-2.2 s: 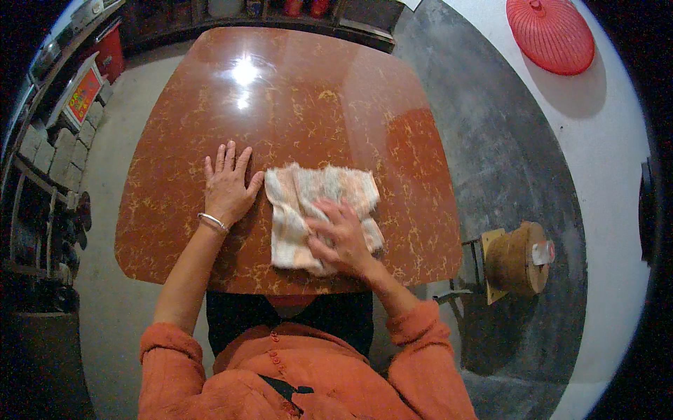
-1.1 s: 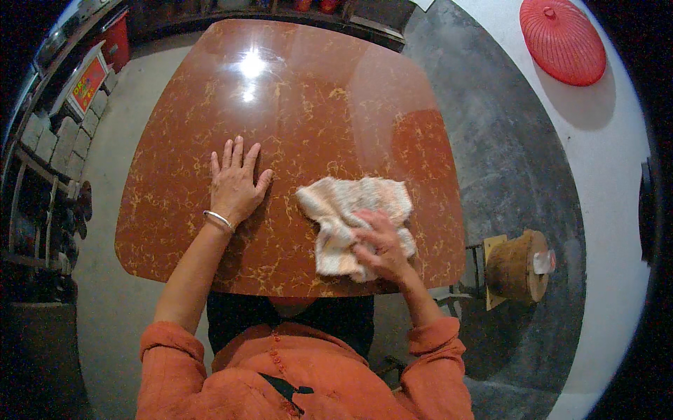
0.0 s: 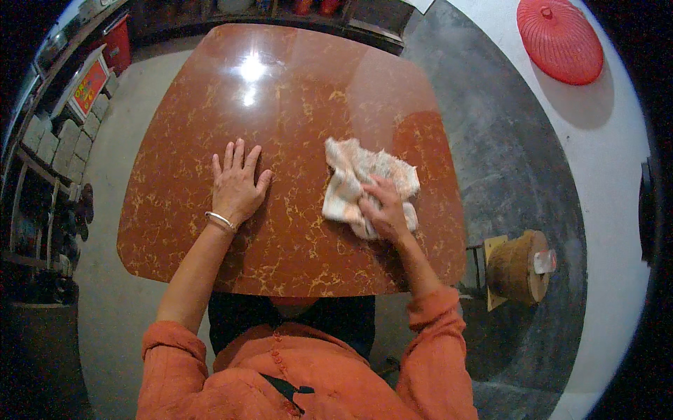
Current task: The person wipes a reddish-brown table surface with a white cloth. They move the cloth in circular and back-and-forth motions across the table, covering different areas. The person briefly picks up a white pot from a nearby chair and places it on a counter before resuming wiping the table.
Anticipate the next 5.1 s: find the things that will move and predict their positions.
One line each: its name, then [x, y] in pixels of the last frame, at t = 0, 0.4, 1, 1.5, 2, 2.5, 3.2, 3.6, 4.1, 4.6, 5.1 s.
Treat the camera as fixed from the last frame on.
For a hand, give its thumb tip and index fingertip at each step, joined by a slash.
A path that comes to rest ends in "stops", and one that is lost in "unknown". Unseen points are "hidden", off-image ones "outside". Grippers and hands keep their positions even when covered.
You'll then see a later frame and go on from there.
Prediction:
white cloth with peach stripes: [370, 189] [318, 189] [365, 174] [331, 232] [358, 168] [380, 240] [381, 238] [435, 203] [385, 236] [395, 180] [390, 213]
right hand: [364, 202]/[364, 186] [309, 206]/[305, 192] [353, 183]/[352, 162] [334, 260]/[324, 246] [345, 178]/[345, 166] [379, 264]/[374, 252] [374, 262]/[374, 248] [426, 206]/[430, 200] [379, 258]/[378, 244] [382, 187]/[384, 178] [383, 233]/[383, 217]

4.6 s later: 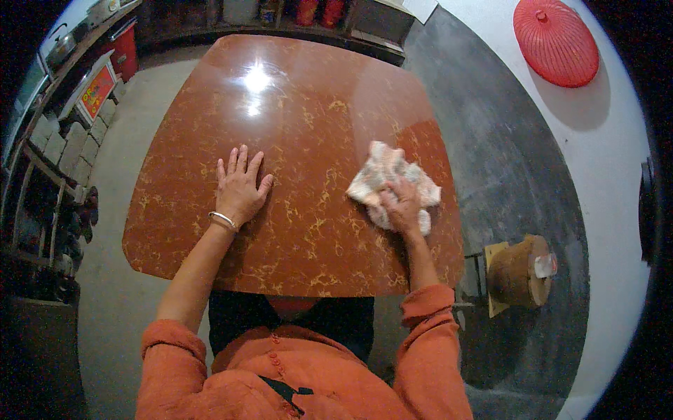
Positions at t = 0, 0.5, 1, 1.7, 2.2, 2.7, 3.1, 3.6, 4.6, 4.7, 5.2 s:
white cloth with peach stripes: [394, 187] [389, 220] [321, 221] [423, 190] [382, 228] [361, 160] [315, 234] [404, 220] [360, 168] [354, 165] [308, 247]
right hand: [382, 194]/[384, 185] [383, 239]/[382, 224] [313, 246]/[308, 232] [414, 194]/[420, 187] [381, 248]/[379, 234] [346, 164]/[350, 154] [308, 260]/[302, 247] [397, 232]/[399, 222] [345, 174]/[349, 163] [338, 173]/[342, 161] [305, 276]/[298, 263]

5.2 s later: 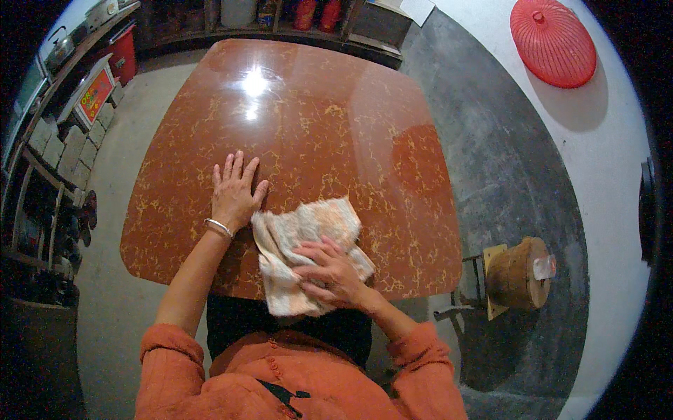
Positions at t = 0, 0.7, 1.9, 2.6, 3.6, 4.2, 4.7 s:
white cloth with peach stripes: [309, 253] [335, 228] [386, 209] [298, 224] [353, 239] [363, 183] [383, 233]
right hand: [306, 282]/[299, 269] [327, 249]/[327, 236] [376, 221]/[378, 208] [287, 251]/[283, 238] [350, 261]/[346, 246] [350, 193]/[353, 183] [376, 253]/[376, 241]

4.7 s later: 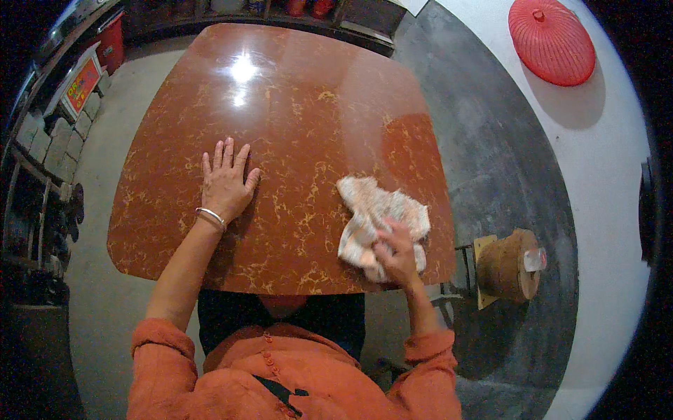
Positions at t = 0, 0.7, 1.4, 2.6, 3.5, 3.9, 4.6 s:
white cloth with peach stripes: [383, 226] [291, 220] [374, 181] [318, 241] [298, 190] [349, 252] [357, 242]
right hand: [376, 245]/[375, 234] [283, 247]/[276, 232] [360, 193]/[361, 182] [319, 266]/[313, 252] [282, 211]/[281, 199] [352, 278]/[346, 266] [351, 266]/[350, 251]

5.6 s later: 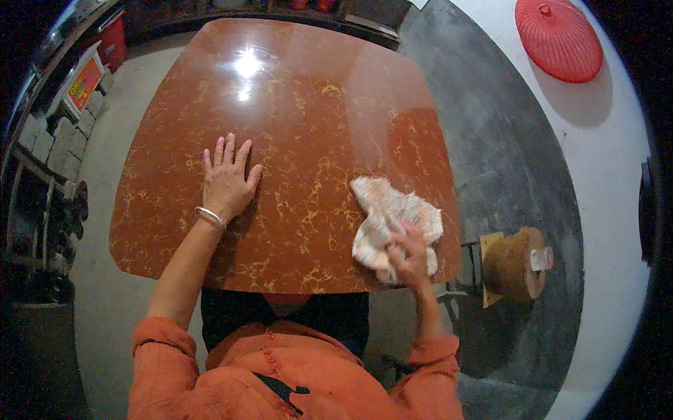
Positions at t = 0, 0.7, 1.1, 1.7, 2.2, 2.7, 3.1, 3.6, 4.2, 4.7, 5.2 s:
white cloth with peach stripes: [396, 228] [332, 238] [393, 212] [343, 245] [366, 159] [309, 244] [384, 203] [352, 236] [358, 171] [375, 213] [306, 193]
right hand: [389, 247]/[391, 234] [331, 265]/[324, 250] [384, 230]/[385, 216] [340, 269]/[335, 254] [346, 156]/[350, 149] [306, 274]/[298, 260] [373, 218]/[374, 206] [348, 258]/[345, 246] [343, 183]/[345, 174] [367, 230]/[366, 217] [296, 217]/[293, 204]

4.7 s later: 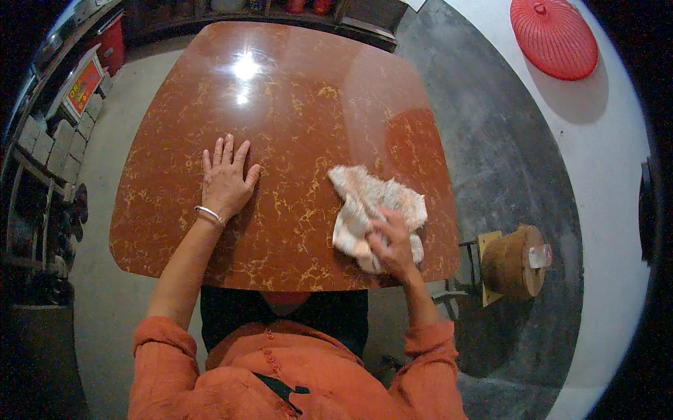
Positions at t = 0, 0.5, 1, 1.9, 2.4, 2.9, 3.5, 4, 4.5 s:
white cloth with peach stripes: [377, 217] [308, 198] [383, 217] [407, 198] [386, 231] [385, 195] [414, 202] [401, 233] [385, 201]
right hand: [370, 235]/[369, 221] [297, 222]/[294, 208] [375, 237]/[374, 222] [395, 207]/[397, 200] [377, 251]/[377, 237] [373, 209]/[375, 198] [401, 210]/[402, 202] [393, 250]/[394, 239] [377, 217]/[377, 207]

